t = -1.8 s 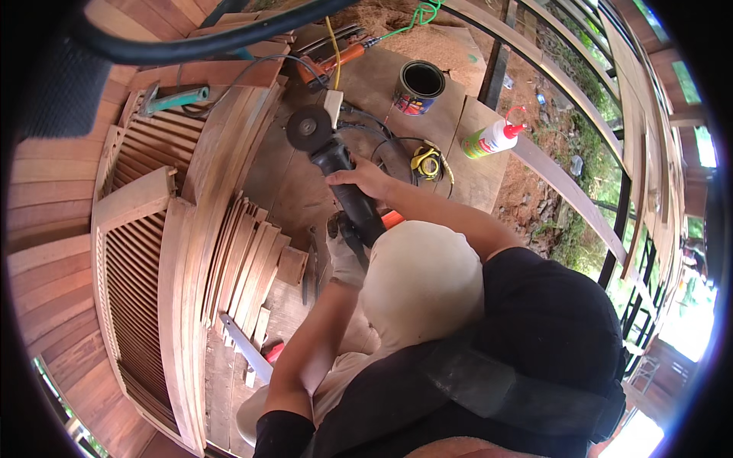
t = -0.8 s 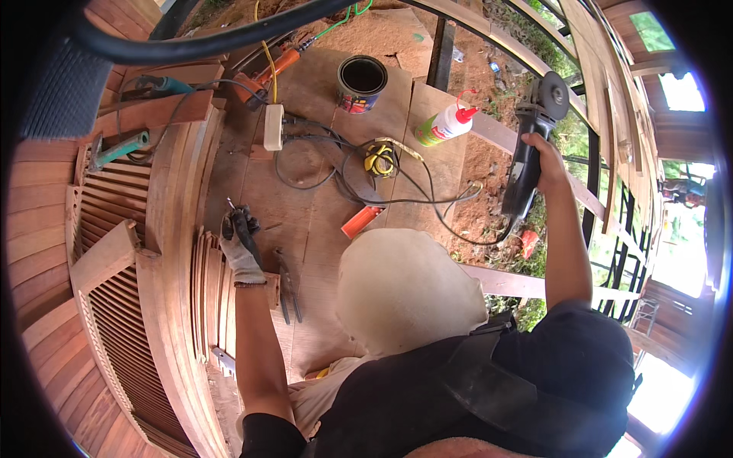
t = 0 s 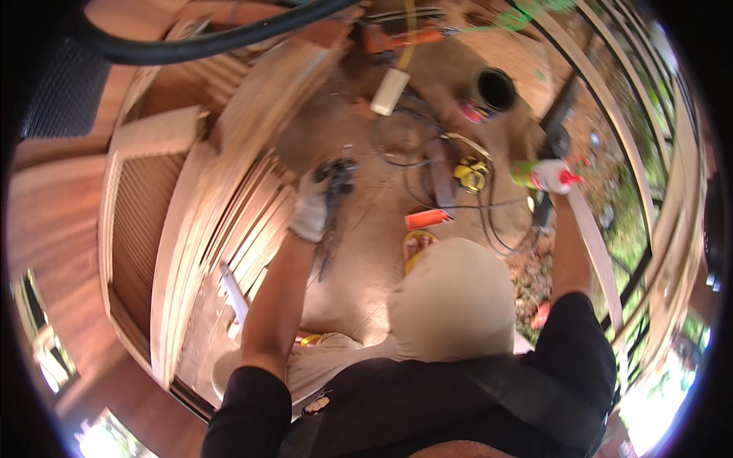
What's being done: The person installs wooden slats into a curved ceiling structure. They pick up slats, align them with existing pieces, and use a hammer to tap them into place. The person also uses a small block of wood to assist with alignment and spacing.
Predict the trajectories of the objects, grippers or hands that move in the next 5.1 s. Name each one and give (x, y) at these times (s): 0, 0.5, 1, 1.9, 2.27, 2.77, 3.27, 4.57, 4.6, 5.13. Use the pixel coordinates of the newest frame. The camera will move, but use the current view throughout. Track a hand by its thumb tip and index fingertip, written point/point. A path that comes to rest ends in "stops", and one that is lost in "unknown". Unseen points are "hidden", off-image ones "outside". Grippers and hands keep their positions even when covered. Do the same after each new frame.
metal pincers: (329, 243) (329, 243) (329, 243) (329, 243) (329, 243) (329, 243) (329, 243) (219, 123) (218, 122) (253, 151)
left hand: (339, 170)/(345, 163) (335, 164)/(332, 167) (317, 173)/(319, 178) (163, 180)/(164, 177) (182, 170)/(182, 172) (191, 158)/(188, 153) (190, 165)/(189, 160) (195, 179)/(192, 172) stops
right hand: (546, 161)/(553, 156) (558, 203)/(567, 199) (489, 251)/(490, 245) (392, 208)/(394, 203) (385, 122)/(388, 117) (304, 223)/(298, 219) (343, 265)/(336, 243) (278, 96)/(239, 100) (276, 96)/(238, 100) (301, 157)/(305, 153)

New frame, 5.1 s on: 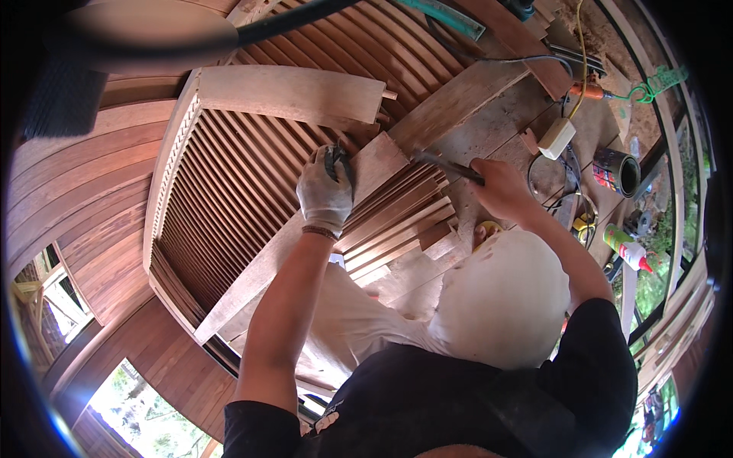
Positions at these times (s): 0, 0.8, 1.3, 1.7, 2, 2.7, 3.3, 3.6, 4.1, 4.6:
metal pincers: (449, 167) (435, 123) (441, 155) (451, 136) (429, 118) (450, 148) (434, 131) (461, 185) (437, 104) (408, 100)
long slotted wooden beam: (284, 240) (286, 240) (285, 239) (284, 238) (284, 239) (279, 242) (269, 240) (266, 241) (268, 247) (273, 251)
left hand: (335, 159)/(324, 144) (338, 160)/(327, 146) (336, 160)/(325, 144) (336, 161)/(325, 145) (339, 159)/(327, 144) (332, 163)/(326, 149) (322, 161)/(314, 147) (320, 161)/(312, 148) (318, 169)/(312, 154) (323, 171)/(318, 153)
right hand: (477, 177)/(476, 171) (483, 108)/(439, 80) (472, 169)/(474, 160) (498, 143)/(476, 112) (468, 106)/(428, 81) (460, 183)/(464, 181) (438, 166)/(437, 164) (480, 212)/(459, 188) (454, 104)/(410, 84) (430, 88)/(389, 79)

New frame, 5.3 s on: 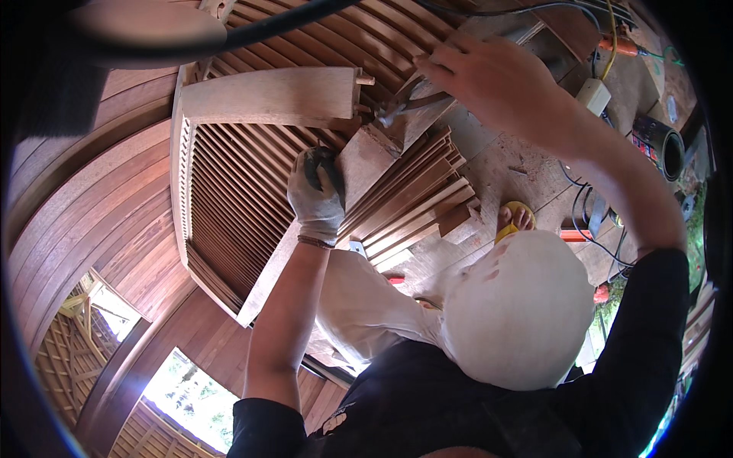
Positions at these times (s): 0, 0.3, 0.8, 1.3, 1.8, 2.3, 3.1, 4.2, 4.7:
metal pincers: (413, 96) (398, 90) (404, 89) (399, 74) (409, 87) (405, 93) (494, 106) (417, 158) (444, 168)
left hand: (320, 166)/(315, 148) (322, 165)/(315, 148) (332, 172)/(325, 151) (343, 174)/(332, 152) (336, 173)/(330, 151) (343, 174)/(330, 151) (323, 176)/(325, 156) (323, 162)/(317, 148) (323, 162)/(311, 147)
right hand: (464, 88)/(427, 61) (438, 75)/(391, 55) (442, 66)/(377, 53) (437, 47)/(372, 47) (428, 57)/(408, 54) (426, 62)/(402, 60) (498, 162)/(480, 129) (430, 191)/(432, 174) (469, 209)/(465, 190)

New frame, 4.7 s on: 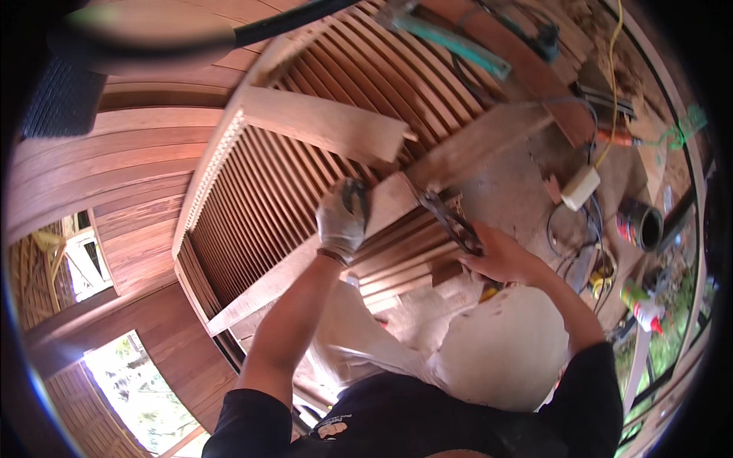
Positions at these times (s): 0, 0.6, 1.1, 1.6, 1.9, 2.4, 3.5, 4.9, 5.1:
metal pincers: (451, 220) (506, 221) (511, 219) (513, 225) stops
short wide wooden board with tenons: (325, 126) (325, 126) (325, 126) (301, 122) (348, 100) (370, 82) (362, 87) (362, 85) (368, 85)
long slotted wooden beam: (300, 259) (307, 264) (293, 269) (267, 283) (262, 282) (257, 272) (267, 268) (281, 244) (281, 244)
left hand: (351, 194)/(343, 179) (345, 201)/(351, 183) (328, 207)/(323, 190) (346, 203)/(342, 191) (350, 207)/(344, 196) (352, 210)/(347, 200) (352, 220)/(347, 207) (272, 47)/(271, 50) (275, 45)/(272, 47)
right hand: (465, 256)/(464, 242) (522, 238)/(525, 222) (514, 227)/(517, 217) (358, 141)/(357, 96) (406, 128)/(422, 82) (414, 124)/(434, 88) (394, 135)/(415, 93) (414, 106)/(418, 80) (416, 104)/(421, 79)

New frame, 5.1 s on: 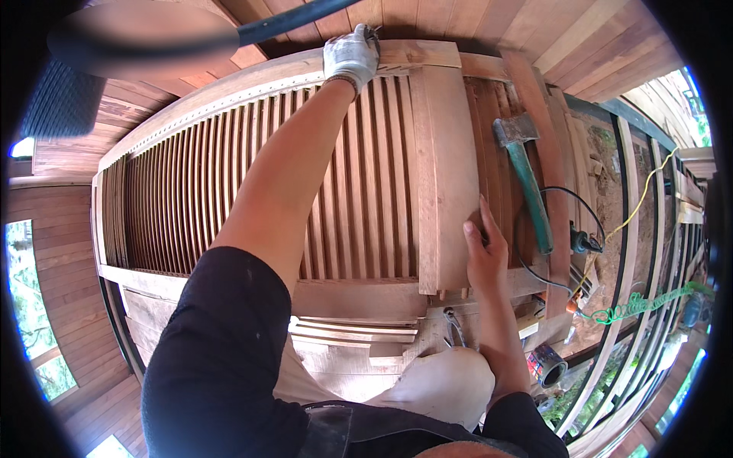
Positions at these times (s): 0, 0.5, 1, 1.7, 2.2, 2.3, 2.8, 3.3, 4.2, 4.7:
short wide wooden board with tenons: (444, 177) (439, 179) (469, 220) (476, 240) (472, 219) (471, 205) (455, 180) (451, 173) (455, 164) (453, 167)
long slotted wooden beam: (294, 298) (294, 298) (272, 318) (259, 308) (264, 297) stops
left hand: (370, 38)/(362, 35) (370, 233)/(373, 221) (381, 244)/(385, 227) (375, 246)/(373, 231) (375, 208)/(373, 196) (352, 113)/(350, 111) (306, 45)/(305, 40) (313, 42)/(309, 38) stops
right hand: (467, 224)/(480, 199) (460, 214)/(473, 188) (490, 268)/(502, 249) (449, 392)/(458, 382) (480, 289)/(518, 265) (477, 266)/(517, 241) (458, 235)/(501, 214) (443, 228)/(492, 207) (448, 214)/(494, 197) (445, 216)/(489, 197)

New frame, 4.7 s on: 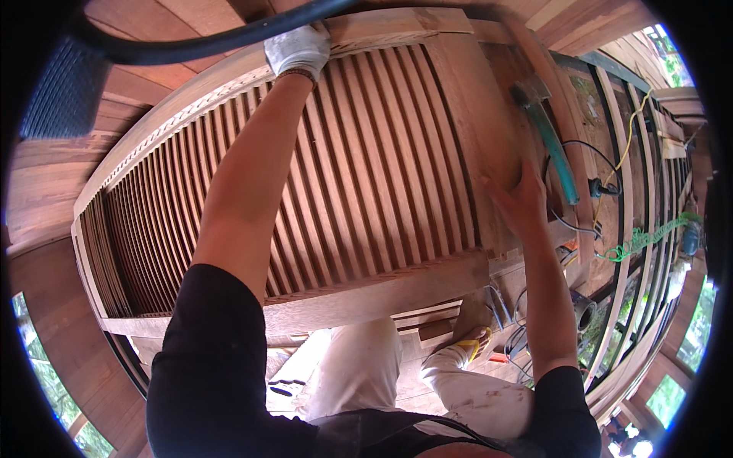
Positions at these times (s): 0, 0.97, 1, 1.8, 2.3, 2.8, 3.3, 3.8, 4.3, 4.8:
short wide wooden board with tenons: (481, 132) (500, 189) (500, 188) (498, 187) (485, 195) (482, 185) (477, 182) (477, 183) (468, 189) (490, 193)
long slotted wooden beam: (300, 313) (345, 314) (346, 311) (359, 321) (353, 318) (328, 303) (322, 304) (327, 305) (329, 315) (354, 312)
left hand: (315, 17)/(309, 15) (427, 281)/(433, 256) (428, 281)/(433, 256) (421, 300)/(432, 276) (409, 281)/(405, 270) (401, 262)/(400, 247) (399, 269)/(395, 246) (398, 292)/(414, 258) (412, 292)/(423, 264) (427, 289)/(438, 265)
right hand: (485, 181)/(517, 157) (492, 222)/(521, 165) (493, 221)/(521, 164) (490, 219)/(525, 162) (493, 209)/(526, 156) (515, 207)/(526, 161) (511, 198)/(524, 156) (510, 197)/(524, 158) (492, 203)/(514, 159) (563, 163)/(566, 138)

